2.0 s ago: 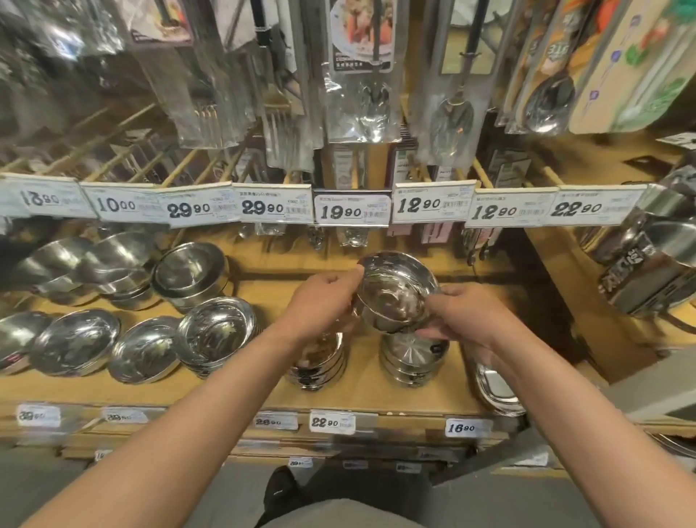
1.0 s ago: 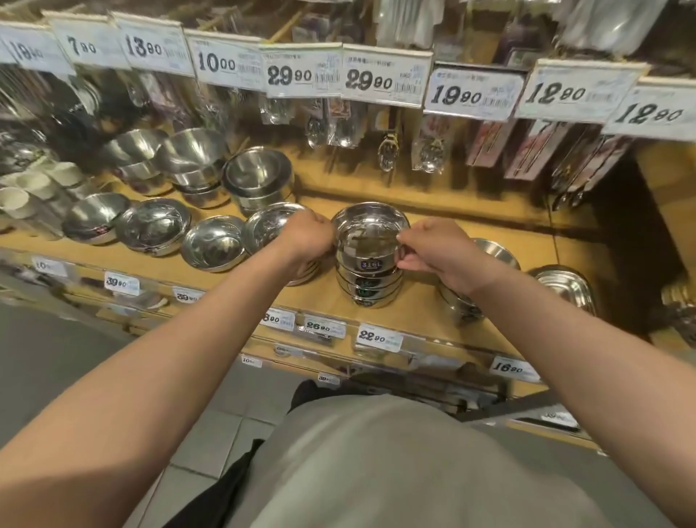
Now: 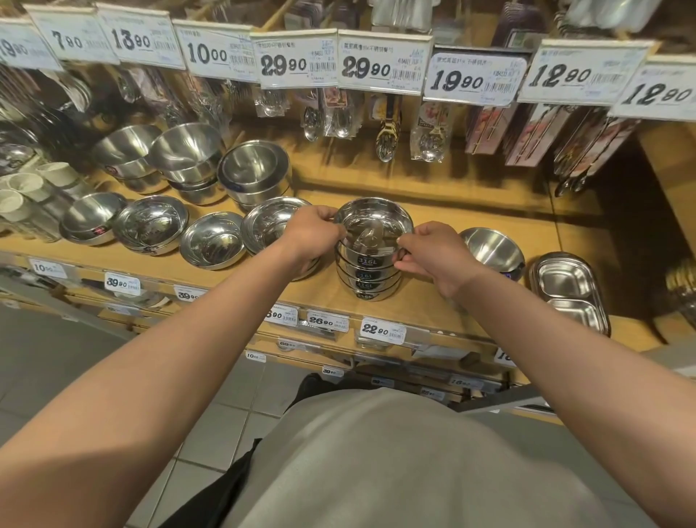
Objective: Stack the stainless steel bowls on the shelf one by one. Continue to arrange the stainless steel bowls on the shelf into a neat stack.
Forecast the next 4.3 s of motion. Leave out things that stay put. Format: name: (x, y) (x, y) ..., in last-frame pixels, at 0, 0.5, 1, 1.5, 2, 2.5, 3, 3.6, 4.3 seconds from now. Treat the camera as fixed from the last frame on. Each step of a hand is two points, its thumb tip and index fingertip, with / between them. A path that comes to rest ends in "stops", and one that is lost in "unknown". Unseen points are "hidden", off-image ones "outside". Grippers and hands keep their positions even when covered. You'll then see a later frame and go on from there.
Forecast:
small brushed steel bowl: (492, 253) (492, 253) (492, 253) (523, 240) (523, 239) (501, 251) (494, 256) (487, 257) (487, 257)
left hand: (340, 238)/(347, 224) (335, 204)/(324, 192) (467, 254)/(451, 253) (474, 245)/(470, 228) (479, 234)/(470, 235) (458, 242)/(458, 255) (448, 247)/(454, 255) (449, 250)/(456, 266) (425, 288)/(433, 293)
right hand: (400, 240)/(400, 242) (452, 216)/(452, 226) (527, 256)/(534, 245) (531, 244)/(528, 245) (523, 254)/(525, 253) (514, 259)/(520, 253) (512, 261)/(521, 256) (520, 260)/(503, 264) (545, 298)/(531, 297)

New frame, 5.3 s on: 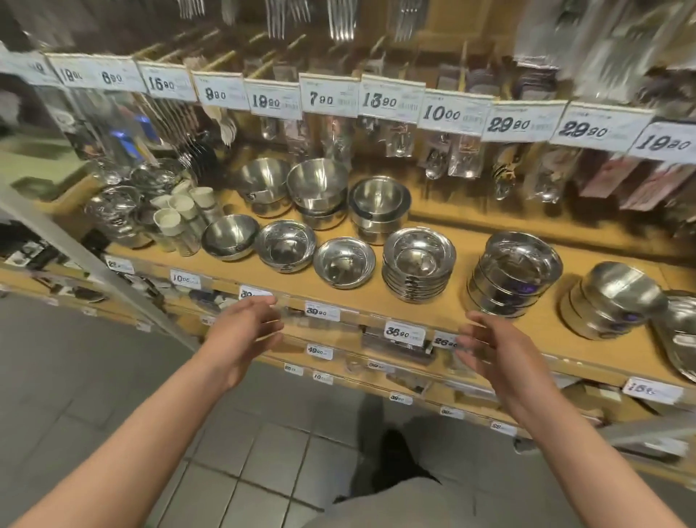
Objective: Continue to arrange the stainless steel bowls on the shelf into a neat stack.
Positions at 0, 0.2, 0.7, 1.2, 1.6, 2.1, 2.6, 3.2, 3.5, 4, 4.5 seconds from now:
shallow rimmed shiny steel bowl: (345, 262) (345, 262) (345, 262) (348, 264) (336, 259) (363, 246) (428, 246) (434, 242) (430, 244) (424, 253) (419, 262)
shallow rimmed shiny steel bowl: (286, 245) (286, 245) (286, 245) (288, 243) (290, 249) (302, 228) (351, 216) (367, 218) (363, 206) (373, 216) (412, 219)
left hand: (272, 311)/(278, 302) (273, 293)/(281, 284) (253, 250)/(261, 244) (269, 249)/(268, 253) (267, 249)/(261, 251) (274, 229)/(270, 224) (322, 217)/(320, 214) (339, 219)/(334, 216) (333, 210)/(328, 205) (344, 216)/(342, 212) (380, 217)/(378, 214)
right hand: (477, 316)/(462, 316) (444, 305)/(431, 303) (362, 269)/(362, 265) (354, 282)/(359, 288) (343, 278)/(348, 276) (367, 274)/(370, 270) (440, 274)/(438, 274) (455, 262)/(449, 262) (450, 265)/(445, 267) (437, 268)/(446, 272) (451, 259)/(447, 267)

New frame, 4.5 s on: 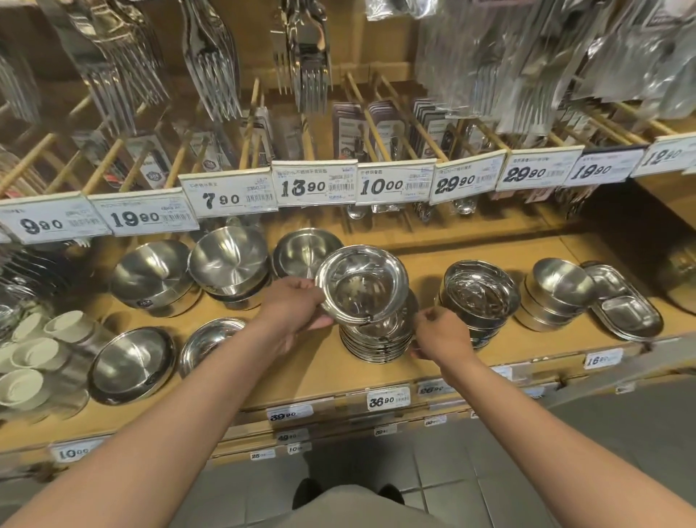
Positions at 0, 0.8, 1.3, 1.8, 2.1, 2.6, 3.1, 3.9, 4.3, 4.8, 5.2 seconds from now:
shallow rimmed shiny steel bowl: (362, 284) (378, 306) (379, 305) (379, 304) (379, 304) (379, 304) (379, 304) (379, 304) (379, 304) hidden hidden
shallow rimmed shiny steel bowl: (212, 347) (212, 347) (212, 347) (212, 347) (212, 347) (212, 347) (212, 347) (213, 352) (246, 331) (370, 286) (375, 296)
left hand: (328, 295)/(324, 292) (342, 311)/(341, 303) (339, 302)/(343, 308) (338, 303)/(345, 312) (337, 300)/(348, 306) (335, 301)/(343, 307) (190, 360)/(199, 358) (132, 383)/(141, 375) (211, 330)/(219, 332) (332, 291)/(338, 293) (338, 295)/(346, 293)
right hand: (415, 312)/(412, 320) (407, 314)/(405, 315) (412, 316)/(410, 324) (409, 318)/(408, 322) (407, 315)/(411, 311) (407, 315)/(413, 312) (332, 347)/(324, 332) (245, 357)/(243, 347) (287, 347)/(279, 331) (409, 291)/(398, 290) (412, 298)/(410, 297)

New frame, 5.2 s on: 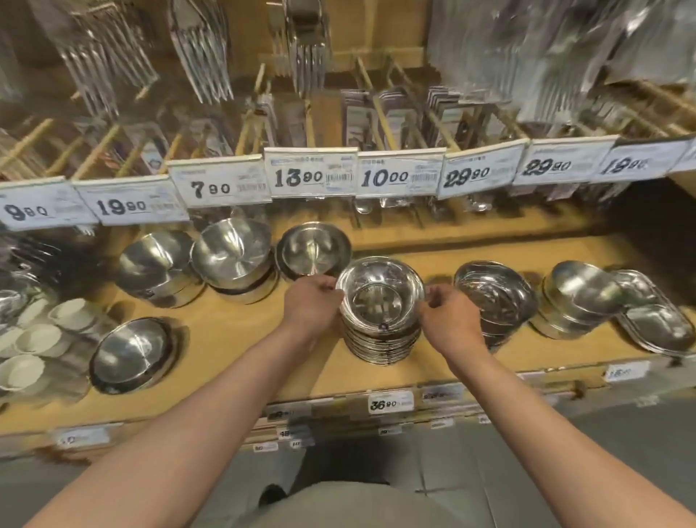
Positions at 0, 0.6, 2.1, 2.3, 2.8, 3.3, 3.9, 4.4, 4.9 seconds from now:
small brushed steel bowl: (132, 353) (132, 353) (132, 353) (132, 353) (132, 353) (132, 353) (131, 345) (239, 342) (262, 350)
left hand: (340, 293)/(349, 291) (340, 296)/(346, 298) (339, 291)/(346, 300) (342, 289)/(348, 297) (201, 318)/(214, 323) (56, 397)/(66, 396) (88, 396)/(96, 394) (122, 371)/(125, 364) (160, 350)/(162, 353)
right hand: (419, 298)/(417, 298) (427, 307)/(423, 315) (429, 310)/(428, 321) (424, 308)/(422, 303) (314, 302)/(305, 289) (168, 344)/(171, 347) (166, 329)/(172, 331) (268, 348)/(275, 343) (290, 357)/(297, 357)

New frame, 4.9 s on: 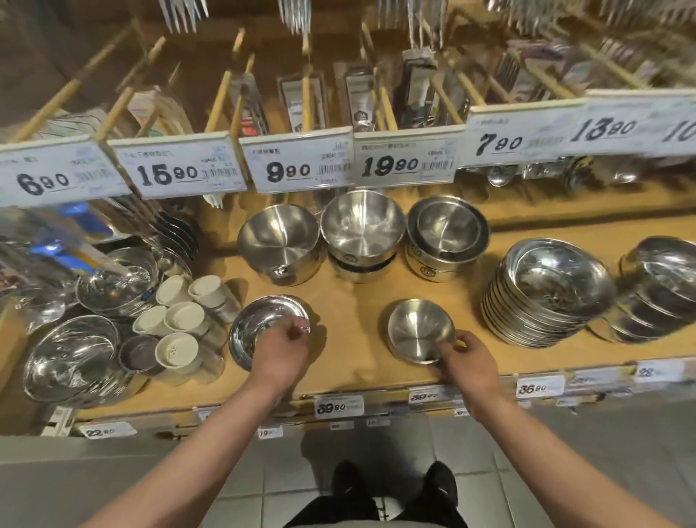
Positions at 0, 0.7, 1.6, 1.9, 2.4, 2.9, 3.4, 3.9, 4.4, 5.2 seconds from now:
small brushed steel bowl: (420, 331) (410, 334) (410, 334) (410, 334) (410, 334) (410, 334) (424, 333) (454, 345) outside outside
shallow rimmed shiny steel bowl: (269, 331) (269, 331) (282, 343) (284, 343) (233, 376) (250, 351) (355, 317) (385, 312) (559, 271) (553, 271)
large brushed steel bowl: (362, 225) (362, 225) (368, 267) (369, 302) (326, 319) (312, 328) (278, 319) stops
left hand: (308, 330)/(314, 333) (304, 369)/(311, 354) (267, 377)/(230, 369) (271, 374)/(266, 367) (206, 420)/(200, 392) (227, 393)/(220, 365) (321, 354)/(329, 302) (355, 328)/(347, 306) (520, 262)/(531, 259) (512, 242)/(521, 253)
right hand: (434, 338)/(437, 338) (381, 256)/(396, 252) (399, 294)/(403, 276) (402, 325)/(402, 310) (352, 334)/(359, 320) (328, 345)/(329, 336) (454, 332)/(459, 330) (463, 363)/(458, 344) outside/(691, 360) outside

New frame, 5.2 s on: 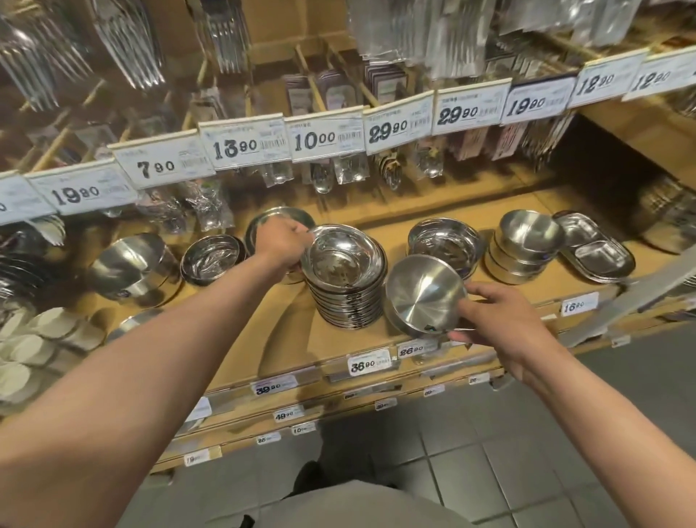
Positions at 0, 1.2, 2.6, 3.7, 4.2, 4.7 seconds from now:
small brushed steel bowl: (425, 295) (434, 311) (488, 334) (589, 195) (584, 201) (582, 205)
left hand: (310, 239)/(310, 248) (307, 261)/(308, 258) (386, 306)/(392, 299) (520, 218)/(516, 225) (512, 227)/(512, 230) (509, 231)/(513, 228)
right hand: (448, 305)/(441, 288) (460, 317)/(453, 301) (519, 352)/(511, 342) (565, 208)/(559, 210) (563, 213)/(563, 219) (560, 218)/(560, 227)

